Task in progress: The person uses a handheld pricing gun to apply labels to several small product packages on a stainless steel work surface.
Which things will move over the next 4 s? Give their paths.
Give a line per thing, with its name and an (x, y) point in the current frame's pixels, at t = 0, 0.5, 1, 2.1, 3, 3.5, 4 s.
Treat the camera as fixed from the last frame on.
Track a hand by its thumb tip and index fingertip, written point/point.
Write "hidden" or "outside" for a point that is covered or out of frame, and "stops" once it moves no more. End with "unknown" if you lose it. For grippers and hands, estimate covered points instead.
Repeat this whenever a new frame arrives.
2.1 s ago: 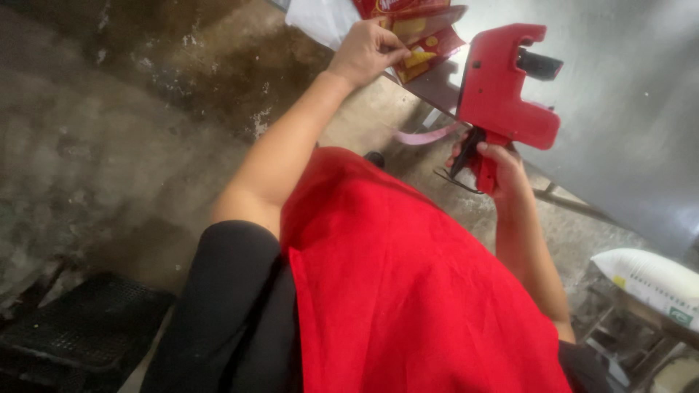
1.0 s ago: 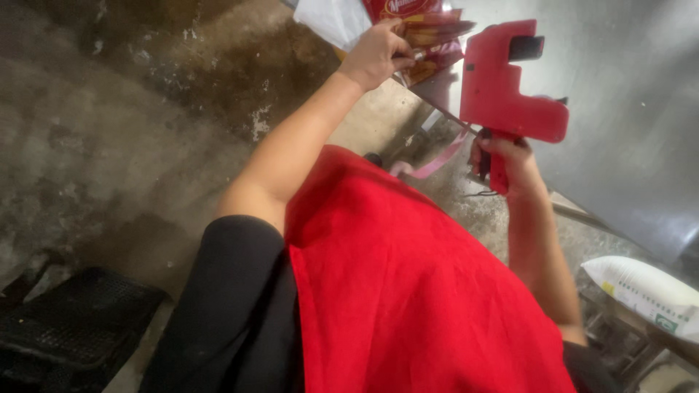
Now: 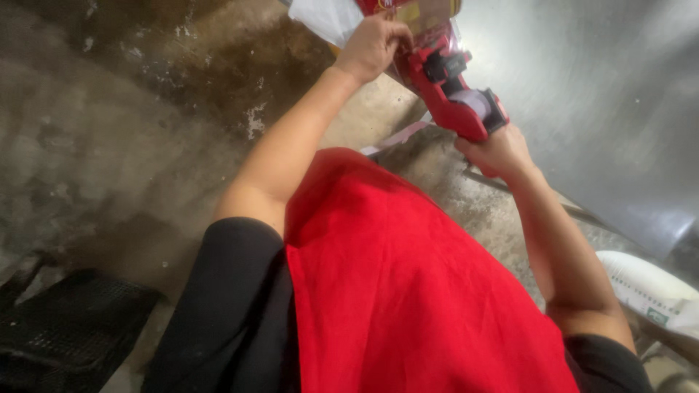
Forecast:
red pricing gun: (453, 96) (510, 96) (501, 107) (501, 101) (489, 92) (483, 101) (503, 112)
stack of red and gold packets: (417, 20) (422, 33) (426, 28) (428, 32) (429, 37) (423, 28) (427, 34)
left hand: (399, 37)/(412, 38) (410, 65)/(410, 53) (403, 54)/(411, 44) (411, 55)/(411, 46) (421, 35)/(398, 41) (410, 80)/(414, 56) (413, 71)/(412, 52)
right hand: (457, 140)/(474, 116) (492, 142)/(479, 139) (505, 155)/(480, 144) (490, 148)/(469, 142) (470, 137)/(461, 128) (477, 148)/(479, 130) (491, 156)/(469, 151)

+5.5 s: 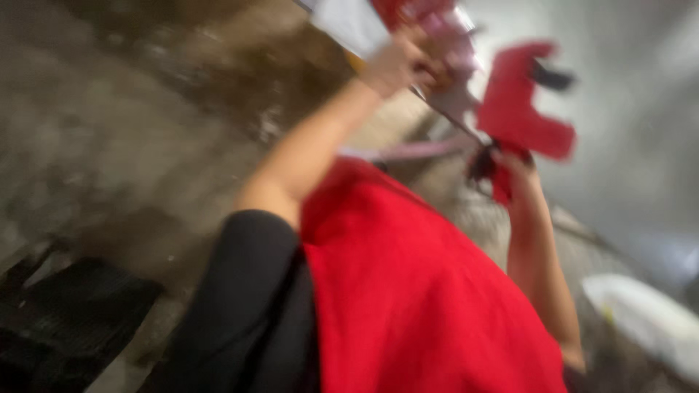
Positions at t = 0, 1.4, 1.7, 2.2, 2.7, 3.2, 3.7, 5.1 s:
red pricing gun: (518, 109) (497, 132) (481, 120) (480, 124) (552, 106) (554, 108) (554, 108) (575, 131)
stack of red and gold packets: (431, 35) (451, 45) (446, 34) (443, 37) (450, 42) (446, 35) (443, 40) (436, 17)
small white price label: hidden hidden (458, 69) (451, 71) (451, 76) (448, 84) (448, 83) hidden
left hand: (435, 87)/(439, 69) (440, 72)/(443, 64) (449, 81)/(445, 63) (450, 77)/(446, 66) (453, 81)/(444, 64) (447, 84)/(440, 59) (435, 85)/(442, 62) (435, 78)/(449, 77)
right hand: (496, 161)/(487, 151) (495, 172)/(470, 166) (482, 158)/(457, 153) (490, 165)/(467, 157) (537, 152)/(567, 133) (459, 80)/(444, 91) (456, 79)/(456, 81) (533, 171)/(515, 169)

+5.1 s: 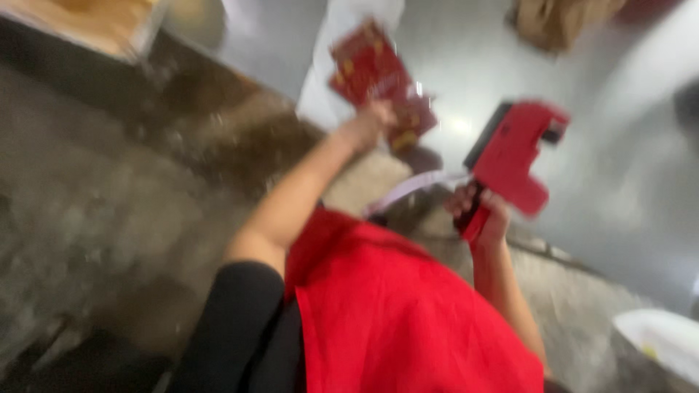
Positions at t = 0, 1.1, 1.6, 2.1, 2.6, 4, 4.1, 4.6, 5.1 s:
red pricing gun: (511, 158) (438, 163) (477, 163) (437, 160) (460, 171) (503, 141) stops
stack of red and gold packets: (384, 85) (402, 100) (402, 104) (402, 98) (403, 105) (400, 101) stops
left hand: (394, 131)/(406, 129) (389, 113)/(399, 117) (403, 144)/(404, 129) (398, 144)/(401, 122) (405, 147)/(400, 119) (405, 144)/(399, 119) (405, 144)/(402, 121) (401, 150)/(395, 138) (396, 136)/(399, 127)
right hand: (489, 196)/(475, 198) (444, 197)/(470, 159) (479, 199)/(458, 191) (441, 196)/(438, 189) (465, 209)/(454, 203) (411, 142)/(408, 146) (413, 140)/(412, 144) (424, 135)/(446, 127) (491, 166)/(517, 157)

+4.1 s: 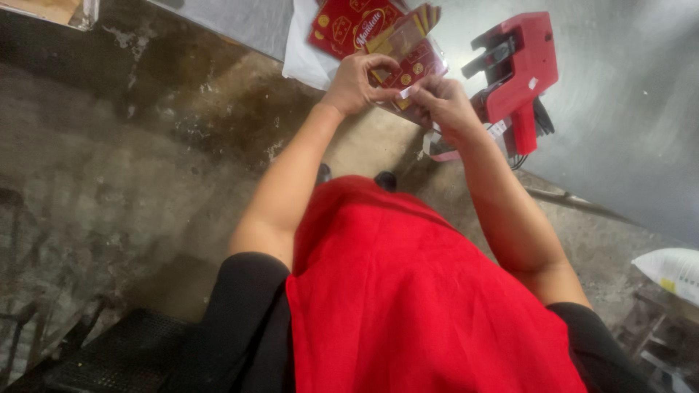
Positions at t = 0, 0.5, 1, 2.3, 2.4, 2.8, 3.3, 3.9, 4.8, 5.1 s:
red pricing gun: (520, 79) (520, 79) (522, 70) (444, 107) (448, 111) (509, 86) (516, 81) (516, 81) (527, 92) (492, 107)
stack of red and gold packets: (393, 46) (396, 49) (391, 46) (379, 44) (379, 43) (391, 50) stops
left hand: (403, 97)/(397, 68) (400, 104)/(391, 90) (392, 88)/(395, 76) (402, 89)/(390, 62) (402, 88)/(389, 59) (405, 84)/(389, 61) (406, 88)/(390, 65) (395, 97)/(389, 85) (383, 90)/(390, 77) (387, 88)/(391, 77)
right hand: (413, 90)/(412, 95) (425, 81)/(451, 68) (508, 107)/(539, 91) (458, 151)/(436, 148) (468, 153)/(444, 151) (502, 135)/(528, 111) (412, 85)/(398, 100) (406, 81)/(411, 79) (494, 145)/(493, 116) (474, 147)/(461, 153)

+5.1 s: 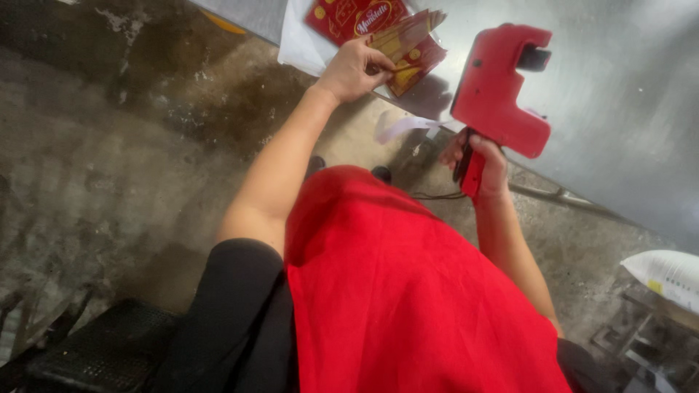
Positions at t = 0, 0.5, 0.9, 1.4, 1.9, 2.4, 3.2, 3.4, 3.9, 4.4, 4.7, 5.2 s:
red pricing gun: (496, 98) (469, 98) (429, 89) (513, 81) (514, 80) (514, 80) (529, 72) (529, 78) (456, 76) (505, 80) (518, 62) (518, 62)
stack of red and gold packets: (393, 39) (391, 40) (378, 28) (391, 37) (386, 35) (388, 36) (390, 38) (387, 41) (379, 33) (392, 36) (388, 33) (381, 26)
left hand: (389, 77)/(394, 66) (375, 57)/(395, 60) (366, 62)/(397, 49) (376, 55)/(396, 52) (376, 60)/(395, 58) (384, 65)/(391, 70) (385, 76)/(395, 63) (381, 53)/(382, 25) (368, 52)/(395, 41) (376, 51)/(398, 43) (371, 55)/(394, 43) (379, 59)/(395, 48)
right hand: (476, 139)/(462, 145) (463, 136)/(441, 132) (422, 133)/(432, 114) (501, 123)/(528, 106) (405, 62)/(400, 62) (404, 75)/(410, 71) (502, 114)/(508, 101) (494, 125)/(485, 115) (432, 121)/(428, 109) (495, 128)/(507, 113) (507, 93)/(516, 62) (411, 48)/(409, 49)

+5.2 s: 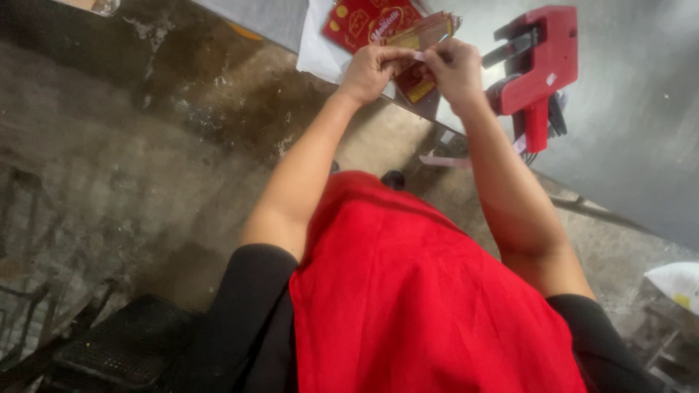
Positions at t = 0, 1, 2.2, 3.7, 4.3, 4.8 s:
red pricing gun: (537, 72) (531, 73) (525, 81) (548, 82) stops
stack of red and gold packets: (398, 35) (403, 42) (405, 46) (402, 45) (413, 52) (406, 48)
left hand: (395, 67)/(411, 56) (401, 79)/(410, 65) (391, 65)/(405, 54) (410, 88)/(407, 79) (417, 81)/(411, 23) (432, 95)/(427, 63)
right hand: (427, 55)/(426, 57) (523, 121)/(551, 102) (518, 128)/(540, 111) (446, 88)/(448, 83) (439, 79)/(465, 59) (436, 86)/(430, 77)

